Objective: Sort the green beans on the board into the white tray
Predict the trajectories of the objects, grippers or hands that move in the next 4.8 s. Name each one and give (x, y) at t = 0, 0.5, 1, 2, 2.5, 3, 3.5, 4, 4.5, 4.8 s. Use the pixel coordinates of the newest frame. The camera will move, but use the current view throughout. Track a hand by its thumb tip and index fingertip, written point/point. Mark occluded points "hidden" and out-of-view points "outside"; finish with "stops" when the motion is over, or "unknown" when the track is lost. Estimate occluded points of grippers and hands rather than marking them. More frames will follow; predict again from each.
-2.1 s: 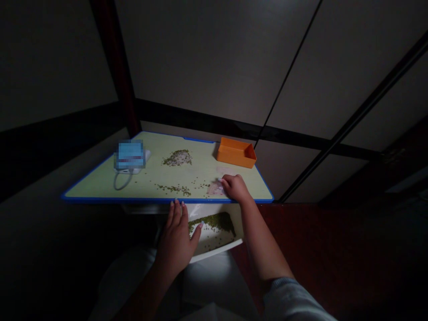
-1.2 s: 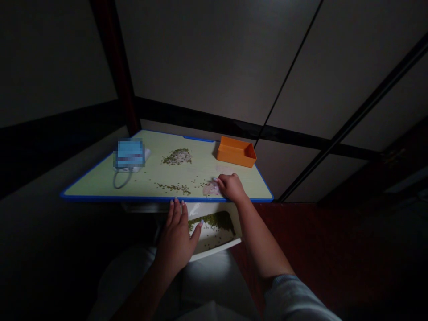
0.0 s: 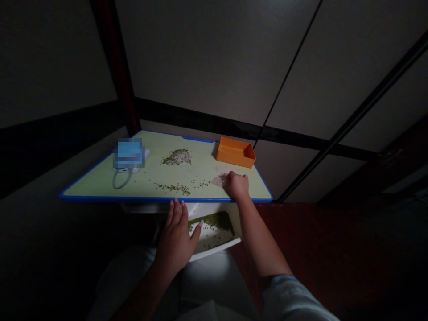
translucent pink plastic scoop: (221, 180) (217, 181) (219, 177) (207, 177) (211, 180) (223, 183) (221, 184) stops
right hand: (227, 177)/(229, 179) (224, 175)/(226, 179) (224, 174)/(227, 175) (212, 173)/(215, 172) (218, 178)/(220, 177) (228, 177)/(230, 183) (225, 177)/(228, 182) (222, 179)/(224, 185) (224, 175)/(227, 182) (223, 176)/(226, 182)

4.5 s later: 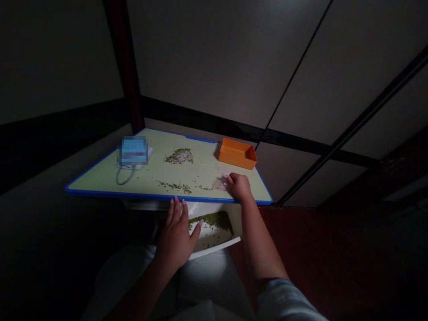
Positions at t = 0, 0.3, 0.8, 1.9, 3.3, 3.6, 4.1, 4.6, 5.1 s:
right hand: (225, 176)/(228, 182) (225, 177)/(227, 183) (224, 178)/(226, 184) (225, 176)/(226, 183) (221, 176)/(223, 183) (220, 175)/(222, 181) (222, 174)/(224, 180) (217, 176)/(220, 180) (217, 179)/(221, 183)

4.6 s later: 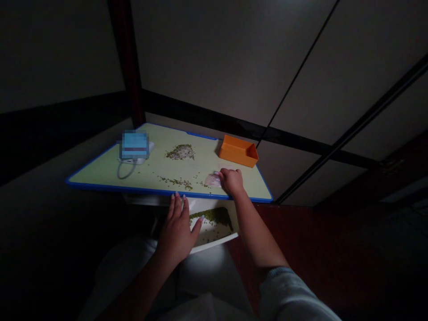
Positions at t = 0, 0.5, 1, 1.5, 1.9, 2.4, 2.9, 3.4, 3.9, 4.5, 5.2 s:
right hand: (218, 173)/(221, 177) (218, 176)/(221, 180) (217, 179)/(220, 184) (220, 176)/(222, 184) (219, 179)/(222, 188) (220, 176)/(222, 183) (223, 173)/(226, 179) (216, 173)/(220, 178) (216, 176)/(219, 181) (214, 179)/(218, 185) (217, 176)/(220, 182)

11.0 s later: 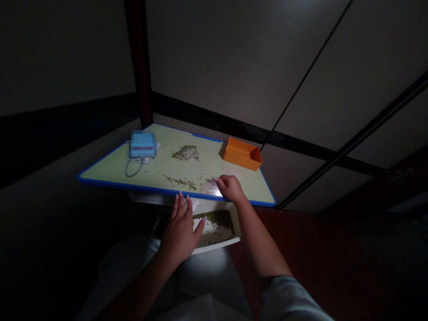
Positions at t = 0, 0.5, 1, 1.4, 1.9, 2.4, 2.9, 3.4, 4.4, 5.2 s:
translucent pink plastic scoop: (211, 187) (208, 183) (214, 180) (215, 179) (209, 180) (207, 181) (204, 180) (206, 183) (207, 185) (206, 179)
right hand: (215, 178)/(218, 187) (215, 177)/(218, 182) (220, 175)/(224, 180) (224, 172)/(226, 179) (217, 174)/(219, 179) (215, 175)/(218, 180) (211, 173)/(214, 179) (212, 176)/(215, 181) (211, 179)/(215, 185) (213, 174)/(216, 180)

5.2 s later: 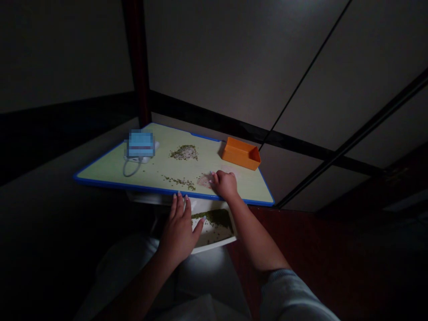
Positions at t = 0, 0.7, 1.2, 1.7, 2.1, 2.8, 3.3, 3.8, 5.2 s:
translucent pink plastic scoop: (205, 179) (206, 177) (223, 173) (208, 177) (219, 172) (217, 174) (197, 181) (175, 182) (185, 177)
right hand: (212, 174)/(215, 180) (213, 172)/(218, 177) (229, 168)/(232, 174) (215, 170)/(219, 178) (225, 167)/(229, 173) (224, 168)/(227, 174) (204, 172)/(207, 180) (183, 174)/(188, 179) (192, 170)/(196, 177)

